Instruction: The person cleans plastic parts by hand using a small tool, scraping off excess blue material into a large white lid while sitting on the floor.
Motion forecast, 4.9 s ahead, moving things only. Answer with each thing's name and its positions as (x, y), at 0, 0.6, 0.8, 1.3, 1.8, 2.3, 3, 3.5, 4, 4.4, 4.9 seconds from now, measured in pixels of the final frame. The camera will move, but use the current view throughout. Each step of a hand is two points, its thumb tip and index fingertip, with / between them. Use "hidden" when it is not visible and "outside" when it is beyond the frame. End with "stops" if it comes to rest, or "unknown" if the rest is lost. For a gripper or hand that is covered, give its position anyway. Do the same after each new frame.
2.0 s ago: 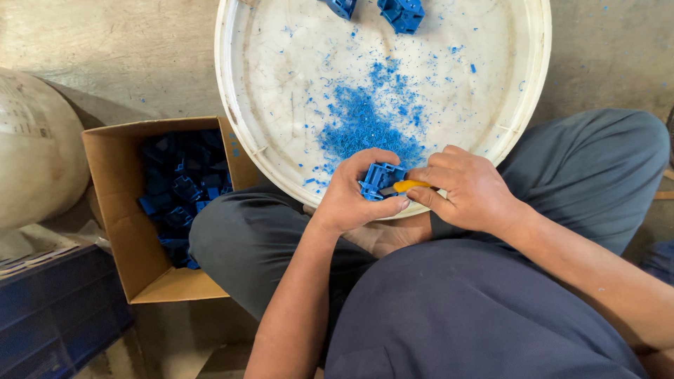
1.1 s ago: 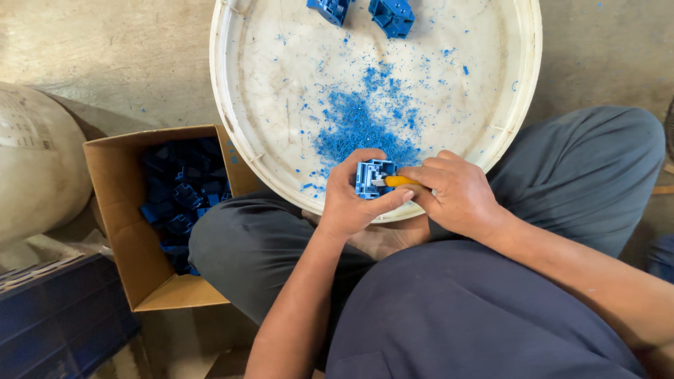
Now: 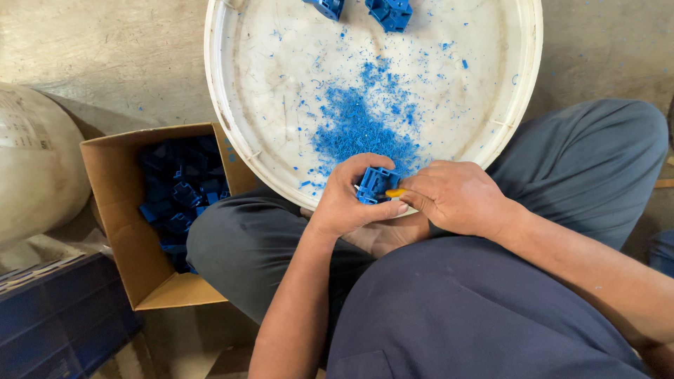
yellow utility knife: (396, 194) (405, 186) (403, 187) (400, 188) (402, 185) (399, 190) (433, 147) (426, 158) (434, 139) (406, 145) (408, 157)
blue plastic part: (376, 185) (375, 183) (375, 184) (374, 184) (376, 184) (377, 184) (346, 201) (398, 173) (397, 164) (372, 153) (346, 165)
left hand: (401, 209)/(391, 171) (400, 209)/(391, 168) (400, 208)/(391, 169) (403, 205)/(390, 167) (404, 207)/(389, 166) (408, 204)/(389, 165) (362, 213)/(341, 182) (405, 196)/(389, 145) (411, 185)/(390, 159) (361, 145)/(362, 123) (357, 162)/(351, 150)
right hand: (405, 197)/(403, 193) (406, 197)/(406, 180) (407, 196)/(406, 179) (408, 198)/(402, 181) (408, 189)/(406, 182) (408, 194)/(405, 187) (443, 147)/(419, 163) (411, 170)/(407, 160) (423, 147)/(419, 151) (401, 153)/(395, 158) (408, 162)/(399, 152)

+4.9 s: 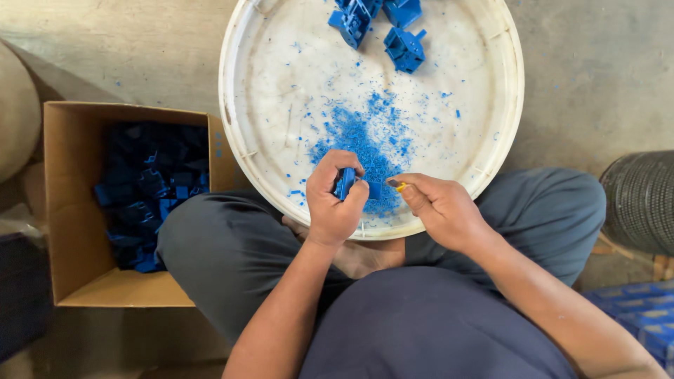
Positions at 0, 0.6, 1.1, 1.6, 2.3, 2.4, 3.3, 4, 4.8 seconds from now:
yellow utility knife: (402, 187) (387, 195) (394, 189) (405, 197) (402, 206) (402, 207) (413, 188) (424, 47) (398, 170)
blue plastic part: (349, 184) (359, 193) (357, 186) (368, 203) (368, 214) (368, 213) (294, 207) hidden hidden
blue plastic part: (404, 49) (404, 49) (404, 49) (404, 49) (404, 49) (404, 49) (404, 49) (400, 62) (364, 160)
left hand: (359, 184)/(358, 170) (365, 187)/(366, 174) (357, 168)/(355, 161) (358, 168)/(362, 177) (369, 171)/(375, 183) (369, 171)/(375, 184) (271, 170)/(285, 174) (372, 149)/(357, 128) (354, 130)/(370, 136)
right hand: (403, 191)/(393, 181) (394, 201)/(388, 202) (403, 199)/(393, 186) (382, 210)/(396, 191) (377, 219)/(406, 212) (377, 218)/(408, 213) (394, 194)/(393, 185) (400, 55)/(423, 53) (373, 183)/(379, 160)

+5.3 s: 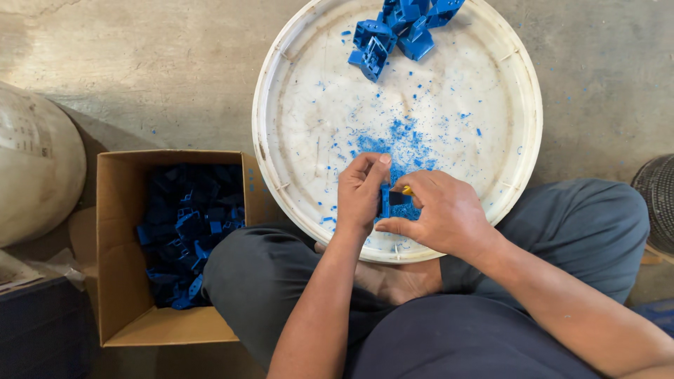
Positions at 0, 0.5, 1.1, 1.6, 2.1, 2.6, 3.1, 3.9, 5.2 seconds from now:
yellow utility knife: (406, 191) (406, 194) (406, 198) (402, 206) (404, 202) (403, 213) (404, 208) (418, 199) (409, 192)
left hand: (386, 158)/(390, 165) (391, 165)/(392, 167) (394, 167)/(392, 170) (391, 165)/(392, 167) (392, 167)/(391, 167) (388, 164)/(388, 167) (389, 163)/(387, 166) (378, 164)/(385, 163) (383, 164)/(388, 182)
right hand: (380, 231)/(399, 189) (382, 231)/(402, 197) (381, 231)/(405, 201) (379, 226)/(409, 212) (378, 227)/(406, 207) (378, 225)/(409, 218) (377, 225)/(410, 214) (395, 207)/(411, 202) (389, 221)/(416, 197)

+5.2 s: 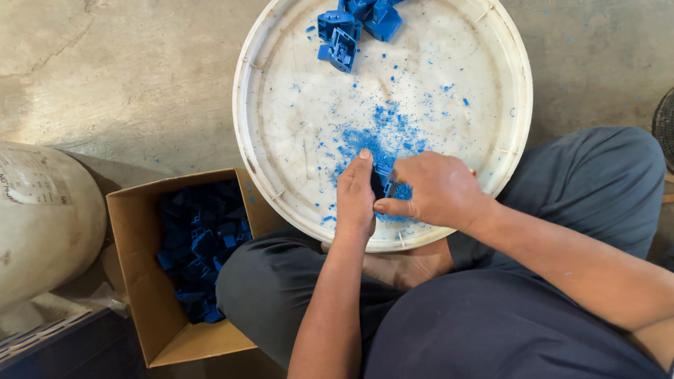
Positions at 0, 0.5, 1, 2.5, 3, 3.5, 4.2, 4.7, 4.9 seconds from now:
yellow utility knife: (394, 178) (398, 182) (404, 190) (399, 190) (400, 198) (399, 196) (403, 183) (402, 161) (396, 169)
blue plastic part: (380, 183) (380, 185) (382, 181) (372, 176) (365, 185) (369, 183) stops
left hand: (365, 155)/(373, 172) (365, 155)/(370, 179) (365, 155)/(370, 182) (373, 160)/(366, 164) (346, 149)/(349, 167) (351, 149)/(352, 169) (352, 149)/(354, 169) (338, 146)/(358, 158) (364, 148)/(366, 162)
right hand: (377, 211)/(404, 182) (376, 213)/(405, 187) (383, 203)/(409, 199) (382, 198)/(405, 195) (373, 195)/(373, 188) (370, 199)/(373, 187) (370, 197)/(370, 177) (400, 167)/(392, 154) (392, 177)/(386, 166)

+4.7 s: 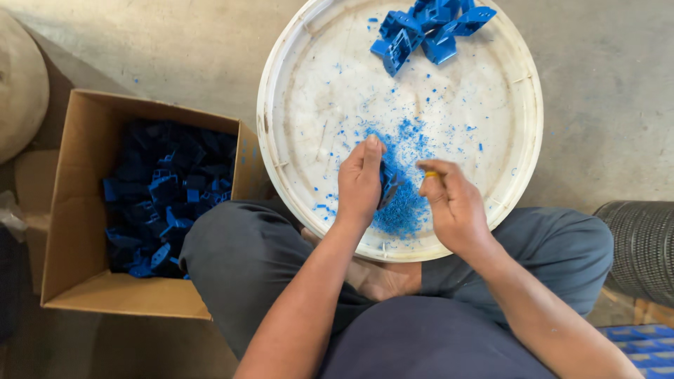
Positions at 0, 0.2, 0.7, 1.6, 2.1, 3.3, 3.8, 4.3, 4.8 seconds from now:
yellow utility knife: (431, 175) (426, 180) (420, 187) (413, 192) (405, 202) (410, 200) stops
blue plastic part: (386, 183) (390, 181) (396, 189) (397, 194) (397, 187) (391, 188) (391, 186) (388, 179) (391, 178)
left hand: (375, 139)/(386, 158) (399, 150)/(393, 165) (404, 156)/(396, 176) (405, 156)/(395, 178) (398, 152)/(390, 174) (397, 149)/(389, 173) (394, 149)/(386, 172) (371, 141)/(372, 166) (373, 144)/(382, 166)
right hand: (428, 180)/(422, 165) (421, 186)/(414, 175) (390, 215)/(417, 191) (383, 225)/(413, 192) (382, 218)/(411, 208) (381, 217)/(411, 206) (381, 217)/(411, 207) (384, 210)/(411, 208) (389, 199)/(410, 211)

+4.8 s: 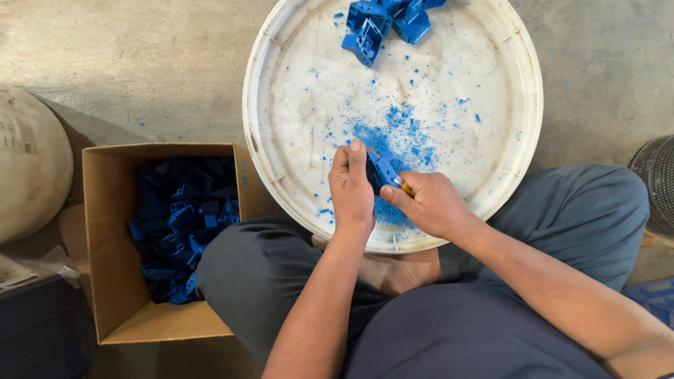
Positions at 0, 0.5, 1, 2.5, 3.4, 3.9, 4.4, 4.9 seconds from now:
yellow utility knife: (406, 188) (409, 167) (395, 166) (402, 186) (403, 185) (402, 195) (410, 187) (406, 191)
left hand: (354, 143)/(369, 162) (356, 142)/(364, 163) (375, 146)/(375, 165) (367, 139)/(367, 161) (371, 140)/(368, 166) (377, 140)/(373, 163) (367, 137)/(367, 161) (373, 140)/(370, 163)
right hand: (382, 193)/(408, 200) (410, 164)/(413, 170) (397, 165)/(407, 164) (379, 205)/(398, 184) (377, 206)/(398, 182) (377, 209)/(408, 201) (385, 203)/(402, 192) (390, 190)/(394, 183)

